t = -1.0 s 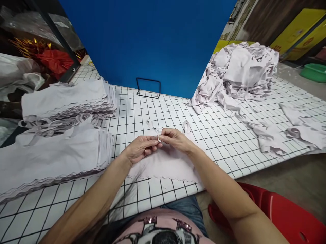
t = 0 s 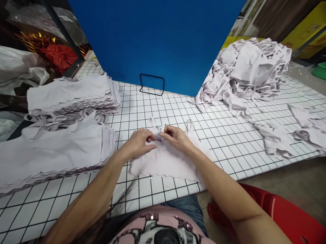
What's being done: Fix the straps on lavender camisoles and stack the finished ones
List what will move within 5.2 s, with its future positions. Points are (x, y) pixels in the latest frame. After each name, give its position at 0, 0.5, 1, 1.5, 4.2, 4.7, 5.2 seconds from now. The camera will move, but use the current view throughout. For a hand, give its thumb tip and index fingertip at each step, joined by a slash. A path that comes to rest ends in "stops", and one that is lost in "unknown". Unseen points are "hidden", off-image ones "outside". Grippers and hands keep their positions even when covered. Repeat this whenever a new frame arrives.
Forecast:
lavender scalloped camisole: (166, 161) (165, 161) (165, 161) (165, 162) (16, 171) stops
bunch of lavender camisoles: hidden hidden hidden hidden hidden (219, 79) (229, 105)
left hand: (157, 147)/(155, 142) (162, 145)/(160, 147) stops
right hand: (161, 133)/(166, 137) (163, 141)/(166, 140) (165, 142)/(166, 141) (163, 143)/(166, 142) (170, 113)/(175, 106) (217, 89)/(228, 83) (239, 114)/(238, 112)

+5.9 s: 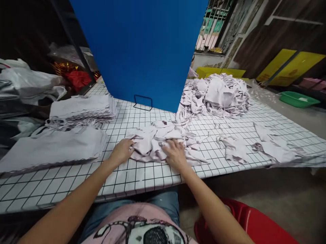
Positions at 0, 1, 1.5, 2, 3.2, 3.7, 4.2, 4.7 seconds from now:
bunch of lavender camisoles: (158, 142) (184, 128) (183, 125) (171, 115) stops
lavender scalloped camisole: hidden (161, 127) (117, 140) (126, 146) (130, 138) (131, 119) (132, 114) (139, 122)
left hand: (134, 149)/(136, 146) (147, 123)/(153, 126) (124, 119)/(125, 119) (134, 125)/(135, 123) (141, 123)/(138, 125) (115, 93)/(111, 96) (117, 91)/(114, 97) (134, 108)/(138, 106)
right hand: (166, 155)/(162, 147) (174, 110)/(173, 114) (178, 127)/(177, 124) (142, 139)/(145, 130) (140, 128)/(143, 131) (151, 126)/(154, 131) (156, 106)/(159, 112) (137, 102)/(146, 110)

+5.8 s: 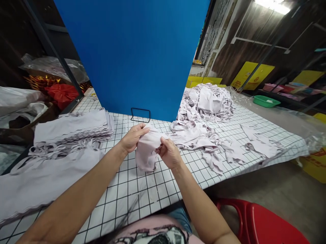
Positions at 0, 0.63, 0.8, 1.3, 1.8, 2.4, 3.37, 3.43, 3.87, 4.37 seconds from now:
lavender scalloped camisole: (148, 148) (151, 148) (154, 150) (147, 144) (143, 139) (154, 139) (149, 136) (151, 137) (147, 119) (154, 156)
left hand: (153, 128)/(149, 130) (154, 132)/(152, 133) (155, 144)/(156, 144) (148, 125)/(152, 127) (143, 122)/(145, 124) (131, 136)/(133, 134) (115, 126)/(109, 131) unknown
right hand: (162, 136)/(162, 140) (156, 129)/(159, 134) (156, 125)/(161, 131) (159, 134)/(161, 130) (171, 124)/(170, 128) (170, 124)/(174, 130) (186, 123)/(187, 128) (184, 124)/(186, 129) (183, 116)/(191, 113) (151, 135)/(158, 140)

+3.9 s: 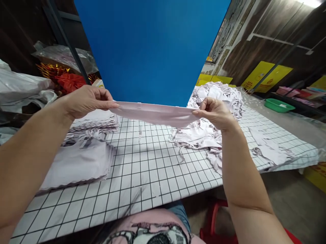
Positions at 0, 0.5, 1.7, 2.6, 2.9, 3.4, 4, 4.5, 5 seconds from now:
lavender scalloped camisole: (157, 114) (160, 152) (136, 138) (157, 125) (157, 121) (152, 136) (156, 169) (149, 169) (149, 169)
left hand: (120, 104)/(112, 103) (171, 148)/(163, 143) (153, 111)/(147, 119) (139, 149)/(141, 148) (126, 120)/(126, 121) (117, 137)/(123, 135) (143, 165)/(149, 164) (167, 156)/(168, 148) (167, 157)/(169, 148)
right hand: (195, 113)/(203, 111) (158, 131)/(165, 136) (165, 127)/(164, 113) (167, 95)/(169, 102) (177, 96)/(180, 99) (184, 131)/(182, 131) (179, 155)/(178, 157) (163, 134)/(163, 134) (170, 135)/(164, 131)

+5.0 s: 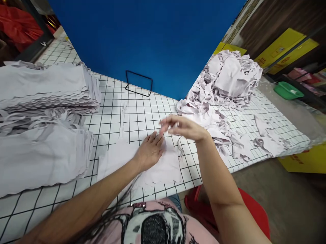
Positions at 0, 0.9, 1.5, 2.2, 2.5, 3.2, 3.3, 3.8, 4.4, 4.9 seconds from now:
left hand: (164, 149)/(166, 137) (164, 149)/(166, 137) (163, 148)/(165, 136) (163, 148)/(164, 135) (170, 146)/(169, 143) (168, 142)/(166, 145) (167, 142)/(165, 145) (164, 140)/(162, 144) (159, 155)/(155, 154) (159, 153)/(154, 158)
right hand: (171, 128)/(162, 121) (166, 136)/(169, 136) (187, 154)/(182, 146) (179, 151)/(174, 144) (174, 138)/(171, 131) (172, 121)/(168, 113) (170, 120)/(166, 113) (163, 129)/(158, 125) (160, 148)/(158, 150) (158, 151)/(158, 153)

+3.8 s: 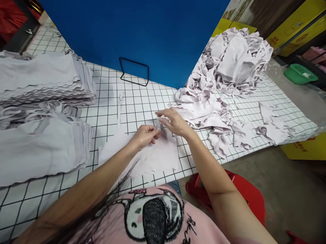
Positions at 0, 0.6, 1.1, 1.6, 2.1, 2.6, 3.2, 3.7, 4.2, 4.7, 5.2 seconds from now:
left hand: (161, 130)/(159, 134) (156, 145)/(153, 144) (157, 144)/(152, 148) (156, 144)/(151, 148) (155, 144)/(152, 148) (154, 144)/(153, 147) (155, 144)/(153, 147) (156, 144)/(153, 147) (155, 144)/(153, 147) (156, 143)/(154, 147) (157, 142)/(153, 147)
right hand: (160, 119)/(155, 115) (157, 138)/(156, 140) (156, 142)/(155, 143) (156, 142)/(155, 143) (156, 142)/(157, 143) (156, 141)/(157, 143) (157, 141)/(157, 143) (157, 141)/(158, 142) (156, 142)/(157, 143) (156, 142)/(157, 142) (159, 138)/(160, 144)

